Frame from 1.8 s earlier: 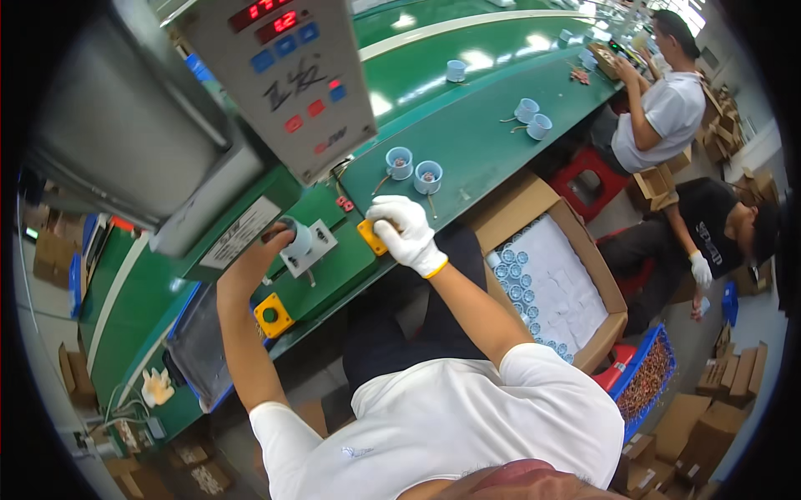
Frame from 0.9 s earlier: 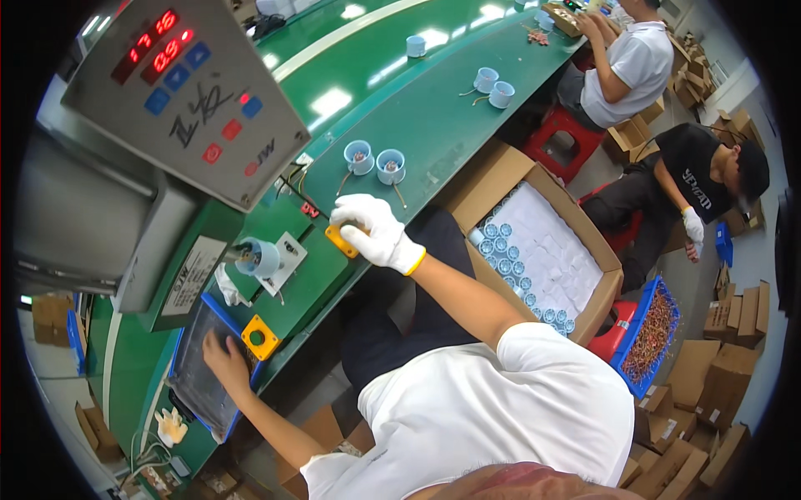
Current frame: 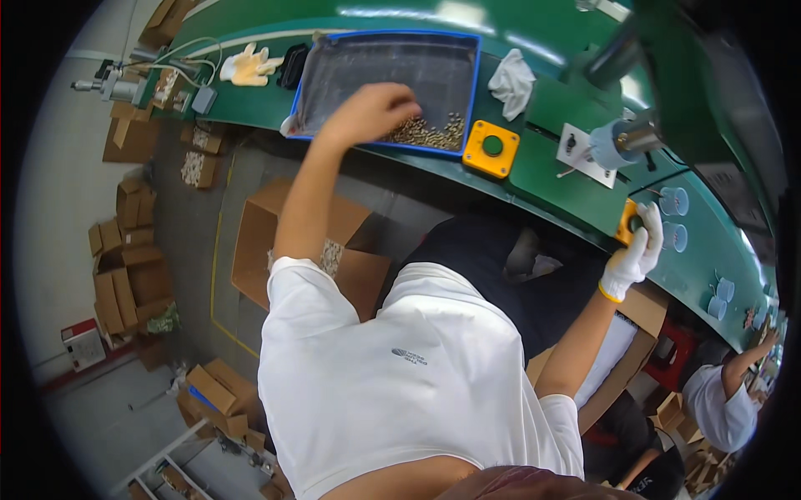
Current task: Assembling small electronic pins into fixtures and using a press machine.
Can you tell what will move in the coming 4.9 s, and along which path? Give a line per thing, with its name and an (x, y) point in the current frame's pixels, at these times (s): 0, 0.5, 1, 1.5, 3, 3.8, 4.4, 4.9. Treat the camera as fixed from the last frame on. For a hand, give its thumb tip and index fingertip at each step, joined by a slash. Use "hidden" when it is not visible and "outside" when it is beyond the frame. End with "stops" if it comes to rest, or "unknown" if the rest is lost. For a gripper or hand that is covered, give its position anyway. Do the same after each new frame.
light blue plastic lamp socket with wire: (611, 145) (611, 145) (611, 145) (623, 146) (552, 238) (595, 289) hidden hidden
light blue plastic lamp socket with wire: (673, 201) (673, 201) (673, 201) (673, 201) (673, 201) (673, 201) (673, 201) (657, 188)
left hand: (416, 112)/(411, 104) (400, 132)/(399, 125) (420, 150)/(426, 141) (429, 124)/(430, 120) (409, 103)/(410, 98) (406, 105)/(407, 100) (413, 110)/(413, 107) (422, 112)/(424, 104)
right hand: (642, 228)/(645, 209) (654, 245)/(659, 223) (659, 252)/(663, 232) (602, 168)/(631, 155) (628, 276)/(637, 270) (601, 296)/(608, 265) (686, 162)/(696, 155) (643, 186)/(683, 174)

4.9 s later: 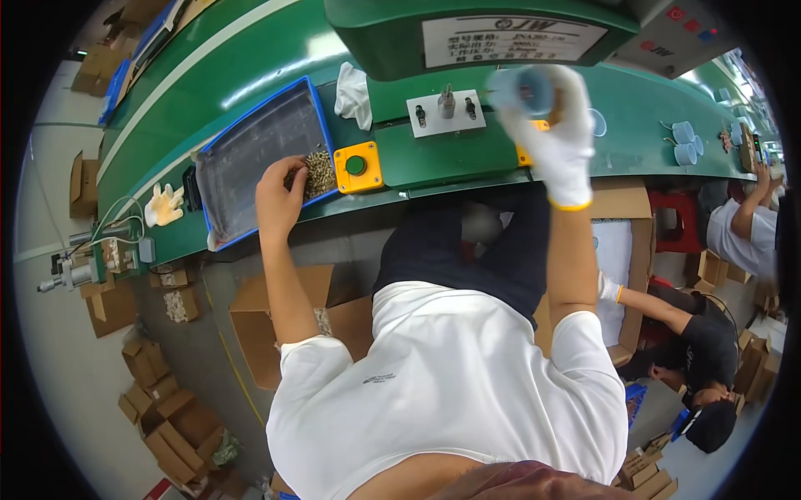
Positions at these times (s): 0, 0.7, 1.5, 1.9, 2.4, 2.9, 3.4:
light blue plastic lamp socket with wire: (522, 92) (446, 90) (441, 96) (441, 96) (441, 96) (438, 92) (429, 96)
left hand: (300, 170)/(298, 163) (302, 171)/(298, 165) (383, 150)/(379, 143) (383, 148)/(378, 141) (396, 107)/(388, 101) (444, 88)/(425, 75) (370, 148)/(365, 139)
right hand: (507, 102)/(538, 60) (432, 107)/(451, 55) (548, 134)/(542, 115) (537, 130)/(530, 116) (543, 132)/(534, 119) (544, 130)/(533, 120) (536, 145)/(537, 132)

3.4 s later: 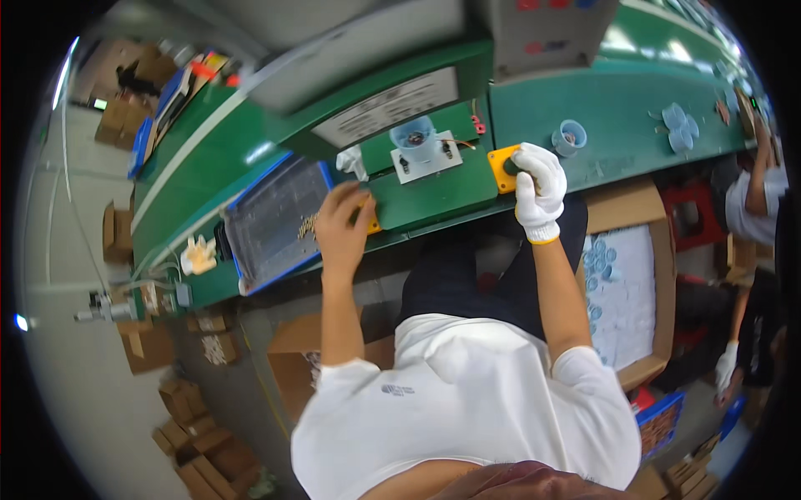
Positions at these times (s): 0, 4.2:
left hand: (369, 195)/(363, 187) (318, 410)/(326, 396)
right hand: (519, 170)/(518, 156) outside

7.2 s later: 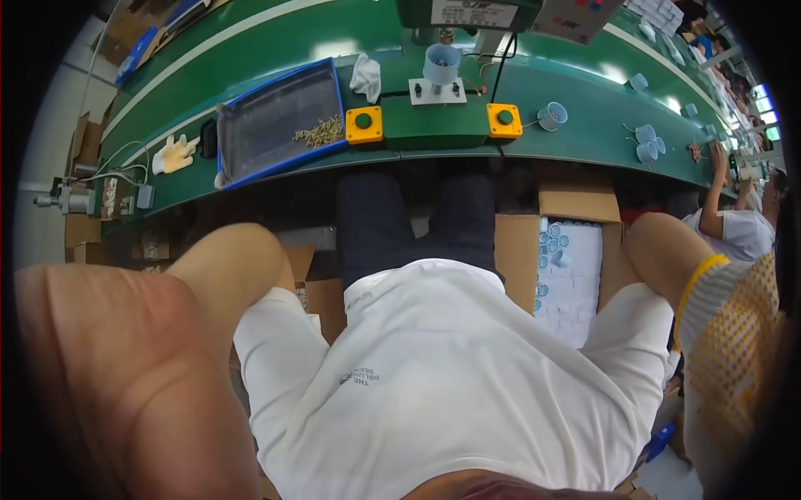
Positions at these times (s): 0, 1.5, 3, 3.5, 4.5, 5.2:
light blue plastic lamp socket with wire: (441, 65) (441, 65) (441, 65) (441, 65) (438, 78) (436, 81)
right hand: (650, 322)/(689, 323) (503, 124)/(508, 111) stops

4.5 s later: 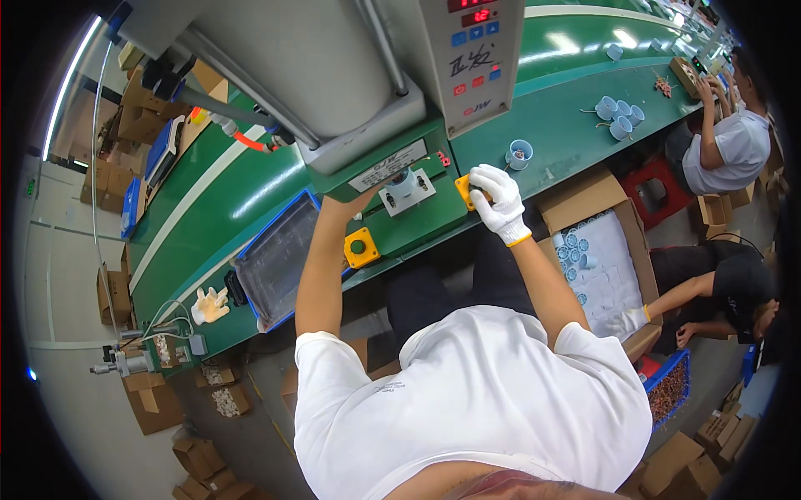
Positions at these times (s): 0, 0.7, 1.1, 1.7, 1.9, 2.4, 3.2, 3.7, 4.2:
light blue plastic lamp socket with wire: (518, 154) (518, 154) (518, 154) (518, 154) (518, 154) (518, 154) (519, 153) (520, 152) (407, 193)
left hand: (393, 171)/(388, 156) (393, 176)/(392, 158) (394, 177)/(391, 160) (377, 163)/(374, 150) (387, 166)/(383, 156) (361, 168)/(359, 157) (339, 233)/(336, 238) (356, 239)/(355, 237) (359, 254)/(355, 253)
right hand: (475, 191)/(475, 179) (476, 192)/(475, 179) (478, 192)/(475, 179) (477, 192)/(475, 179) (477, 193)/(476, 179) (478, 193)/(475, 178) (454, 78)/(461, 78) (498, 165)/(514, 139) (395, 199)/(405, 176)

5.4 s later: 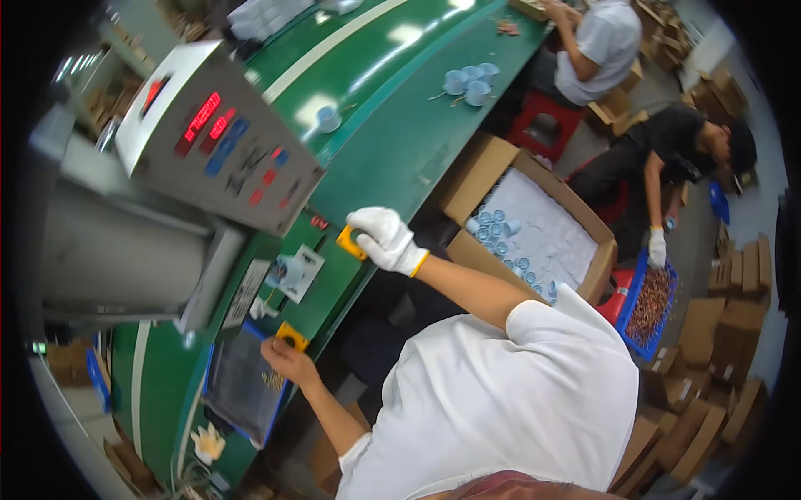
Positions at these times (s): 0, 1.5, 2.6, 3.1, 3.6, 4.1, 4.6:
left hand: (277, 337)/(280, 336) (275, 267)/(266, 261) (293, 281)/(282, 270) (305, 329)/(297, 332) (264, 368)/(258, 368) (288, 356)/(279, 348) (258, 358)/(257, 351)
right hand: (365, 234)/(355, 220) (365, 242)/(356, 221) (377, 237)/(364, 221) (372, 227)/(370, 222) (372, 217)/(363, 210) (375, 211)/(366, 205) (306, 275)/(306, 247)

